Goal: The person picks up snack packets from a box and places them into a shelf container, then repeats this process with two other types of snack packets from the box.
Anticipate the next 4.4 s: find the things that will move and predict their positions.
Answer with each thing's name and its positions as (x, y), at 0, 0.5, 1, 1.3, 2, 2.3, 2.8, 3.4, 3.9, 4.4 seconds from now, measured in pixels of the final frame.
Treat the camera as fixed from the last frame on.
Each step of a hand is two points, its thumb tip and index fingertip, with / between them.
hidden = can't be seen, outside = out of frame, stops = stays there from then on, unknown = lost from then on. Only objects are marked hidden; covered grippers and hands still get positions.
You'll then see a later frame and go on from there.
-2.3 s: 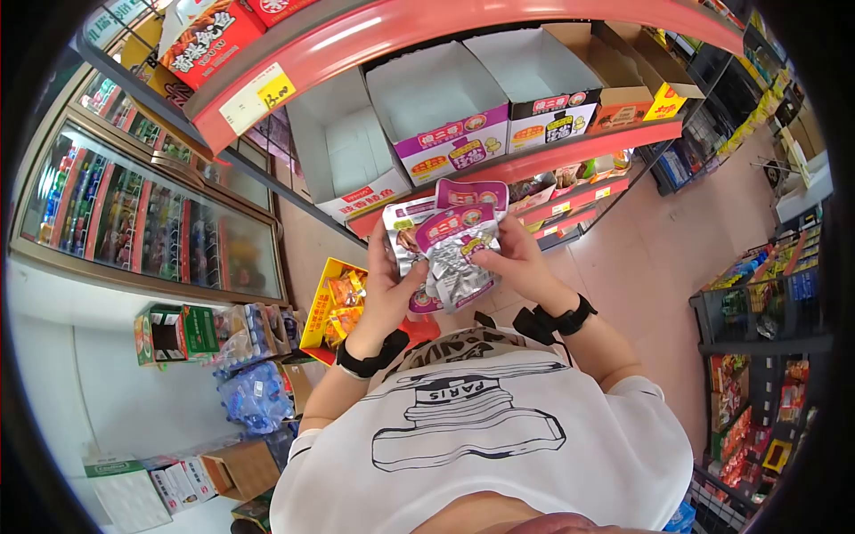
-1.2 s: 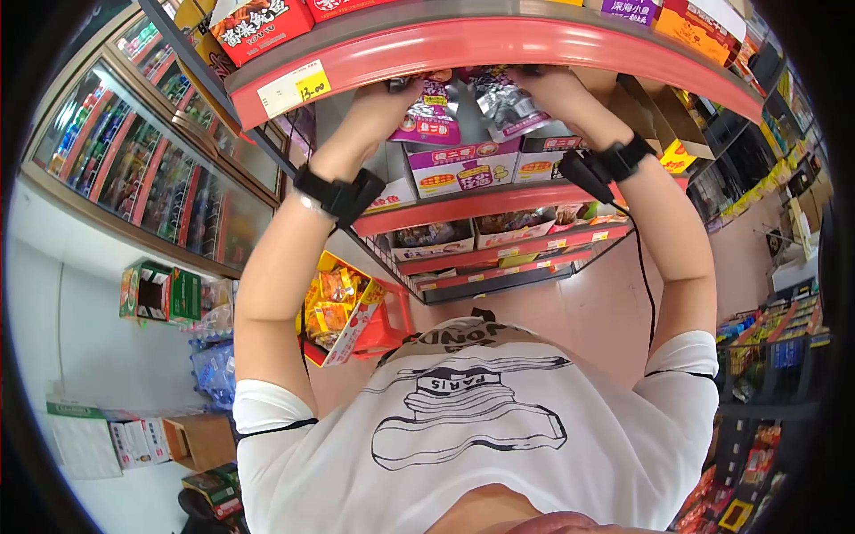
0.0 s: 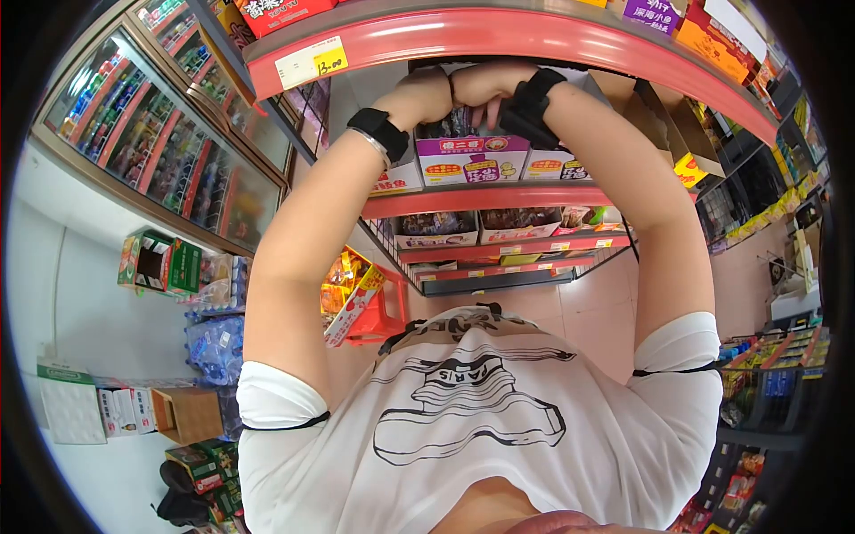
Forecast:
purple and silver snack packet: (468, 120) (456, 118) (446, 127) (443, 123) hidden hidden hidden hidden hidden hidden
left hand: (439, 100)/(440, 82) (399, 128)/(402, 102) (358, 194)/(359, 173) (337, 249)/(336, 232) (281, 330)/(281, 321) (294, 362)/(294, 356) (301, 362)/(302, 359) (311, 323)/(309, 320) (323, 308)/(318, 302) (319, 314)/(316, 315)
right hand: (447, 103)/(451, 100) (463, 118)/(451, 97) (446, 128)/(452, 126) (447, 117)/(442, 118) (388, 296)/(379, 287) (364, 306)/(357, 299) (344, 297)/(340, 293) (343, 290)/(341, 286) (346, 293)/(348, 287) (333, 290)/(336, 288)

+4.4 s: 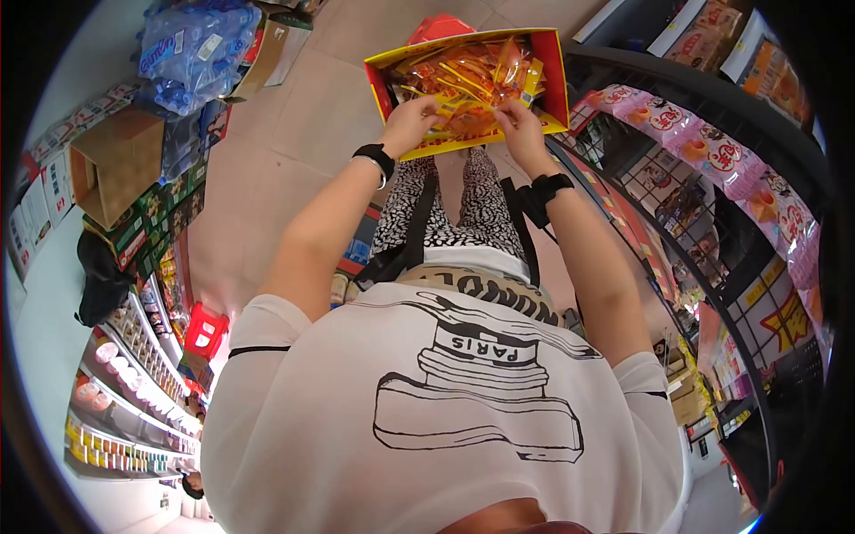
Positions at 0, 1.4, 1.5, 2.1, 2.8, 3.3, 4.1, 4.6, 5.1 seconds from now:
yellow and orange snack packet: (454, 111) (417, 120) (416, 121) (412, 123) (450, 92) (568, 252) (617, 399) (636, 406) (674, 398)
yellow and orange snack packet: (514, 73) (512, 67) (513, 67) (516, 65) (512, 141) (590, 252) (621, 389) (625, 402) (663, 400)
left hand: (440, 120)/(432, 114) (409, 125)/(404, 127) (410, 128)/(404, 126) (405, 132)/(399, 128) (443, 100)/(448, 85) (566, 226)/(560, 224) (621, 397)/(624, 387) (638, 407)/(643, 400) (674, 399)/(677, 393)
right hand: (496, 114)/(500, 111) (510, 80)/(514, 83) (512, 81)/(514, 84) (532, 70)/(536, 71) (559, 139)/(558, 133) (622, 271)/(624, 264) (616, 404)/(615, 402) (619, 411)/(622, 406) (654, 409)/(660, 404)

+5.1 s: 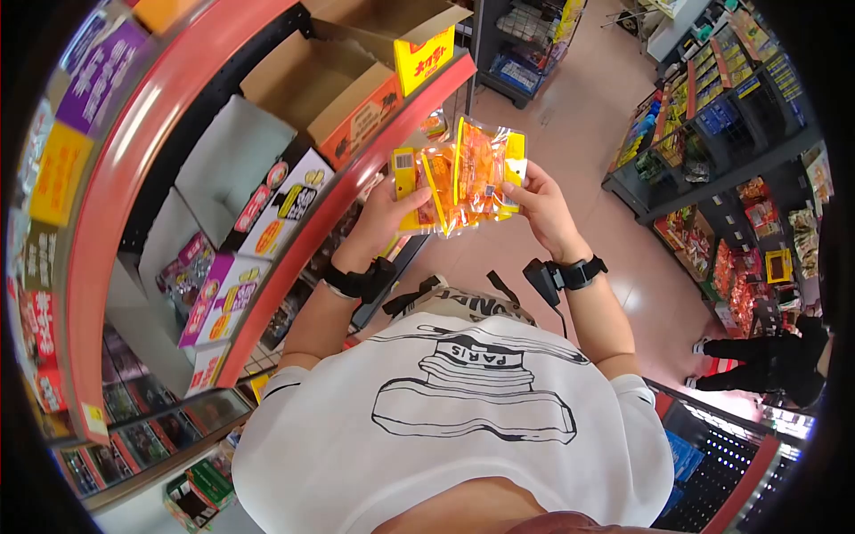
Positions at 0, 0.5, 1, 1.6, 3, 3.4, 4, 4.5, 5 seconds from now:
yellow and orange snack packet: (430, 188) (423, 166) (424, 148) (450, 118) (341, 81) (331, 74) (324, 73) (331, 61) (360, 0)
yellow and orange snack packet: (488, 167) (469, 159) (461, 127) (483, 93) (372, 4) outside (406, 4) (392, 24) (400, 35)
left hand: (427, 191)/(428, 178) (429, 170)/(425, 161) (437, 146)/(427, 140) (460, 123)/(445, 112) (329, 88)/(309, 85) (319, 82)/(299, 78) (313, 79)/(294, 79) (315, 65)/(296, 63) outside
right hand: (507, 182)/(501, 166) (494, 150)/(481, 147) (476, 114)/(461, 114) (494, 91)/(476, 77) outside outside outside (401, 13)/(383, 10) (416, 27)/(407, 27)

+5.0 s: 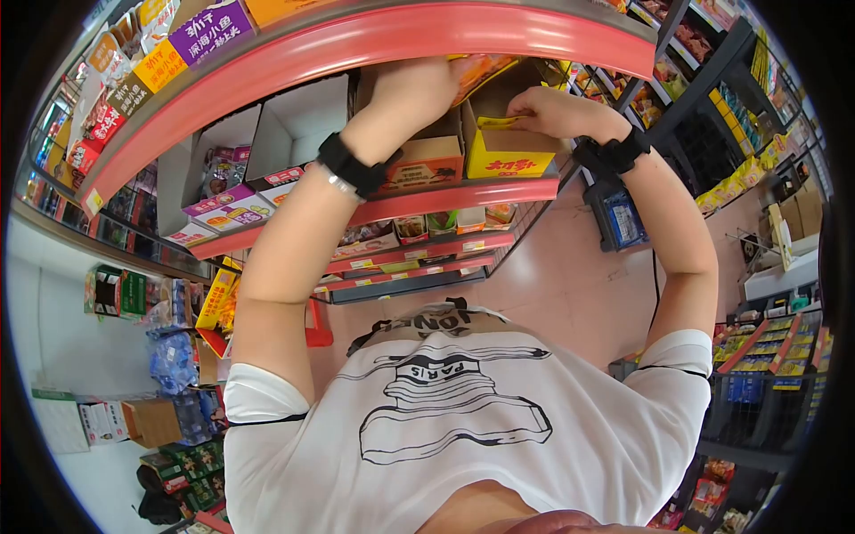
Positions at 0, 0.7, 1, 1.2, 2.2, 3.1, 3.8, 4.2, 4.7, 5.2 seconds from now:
yellow and orange snack packet: (470, 73) (528, 85) (518, 118) (519, 120) hidden hidden hidden hidden hidden hidden
yellow and orange snack packet: (501, 124) (524, 120) hidden hidden hidden hidden hidden hidden hidden hidden
left hand: (471, 58)/(459, 36) (518, 78)/(525, 56) (511, 120)/(516, 111) (517, 119)/(509, 120) (309, 208)/(348, 184) (229, 428)/(232, 422) (201, 399)/(206, 395) (187, 350)/(192, 347) (203, 335)/(208, 335) (203, 332)/(212, 334)
right hand: (518, 128)/(514, 121) (542, 123)/(540, 123) (543, 124)/(541, 125) (545, 124)/(542, 123) (493, 231)/(481, 217) (272, 340)/(267, 334) (204, 323)/(202, 322) (211, 308)/(212, 304) (229, 300)/(242, 309) (231, 312)/(234, 315)

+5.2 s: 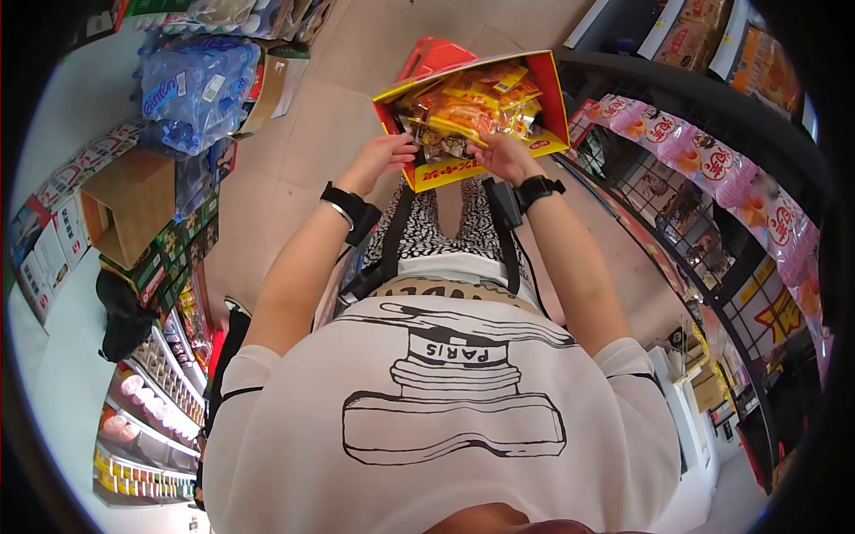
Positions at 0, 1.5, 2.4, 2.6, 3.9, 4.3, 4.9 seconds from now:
yellow and orange snack packet: (452, 127) (401, 157) (575, 301) (603, 342) (687, 404) (700, 399) (714, 408)
yellow and orange snack packet: (504, 88) (498, 92) (602, 265) (624, 327) (677, 413) (726, 428) (744, 376)
left hand: (405, 136)/(411, 139) (394, 146)/(400, 140) (584, 284)/(597, 254) (610, 333)/(624, 308) (693, 404)/(692, 397) (707, 396)/(709, 386) (721, 401)/(723, 393)
right hand: (482, 131)/(474, 133) (504, 89)/(504, 88) (591, 312)/(596, 287) (606, 353)/(620, 335) (672, 418)/(677, 415) (717, 434)/(726, 438) (747, 380)/(752, 375)

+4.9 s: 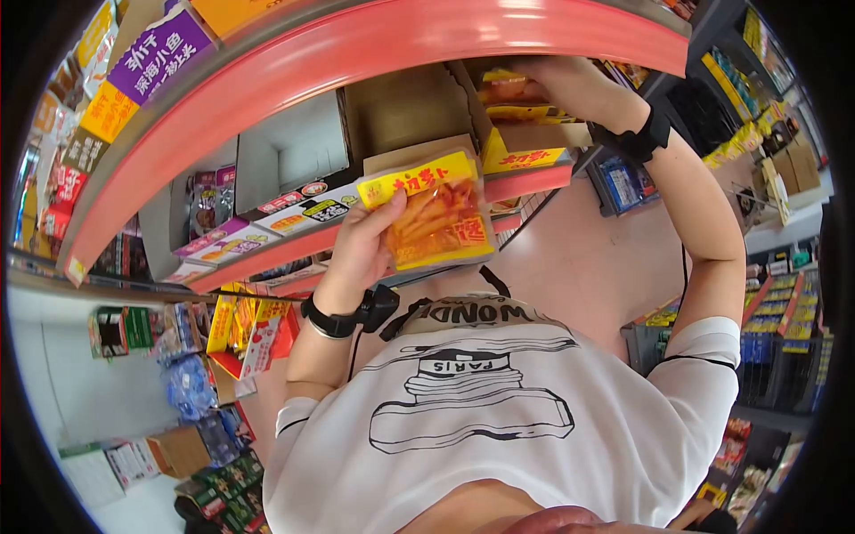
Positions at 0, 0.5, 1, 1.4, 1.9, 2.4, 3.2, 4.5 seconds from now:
yellow and orange snack packet: (429, 214) (482, 114) (519, 59) (546, 63) (517, 79) (524, 94) (540, 131) hidden
yellow and orange snack packet: (514, 89) (522, 103) (509, 101) (514, 101) (513, 101) (512, 103) (539, 145) hidden
left hand: (398, 196)/(415, 183) (423, 80)/(436, 69) (489, 19)/(471, 7) (541, 40)/(528, 27) (494, 72)/(498, 66) (499, 83)/(500, 82) (420, 221)/(427, 200) (260, 433)/(257, 430)
right hand: (523, 75)/(510, 64) (518, 105)/(514, 99) (535, 102)/(523, 91) (550, 99)/(536, 93) (547, 97)/(538, 91) (547, 98)/(537, 85) (564, 194)/(557, 181) (239, 346)/(238, 344)

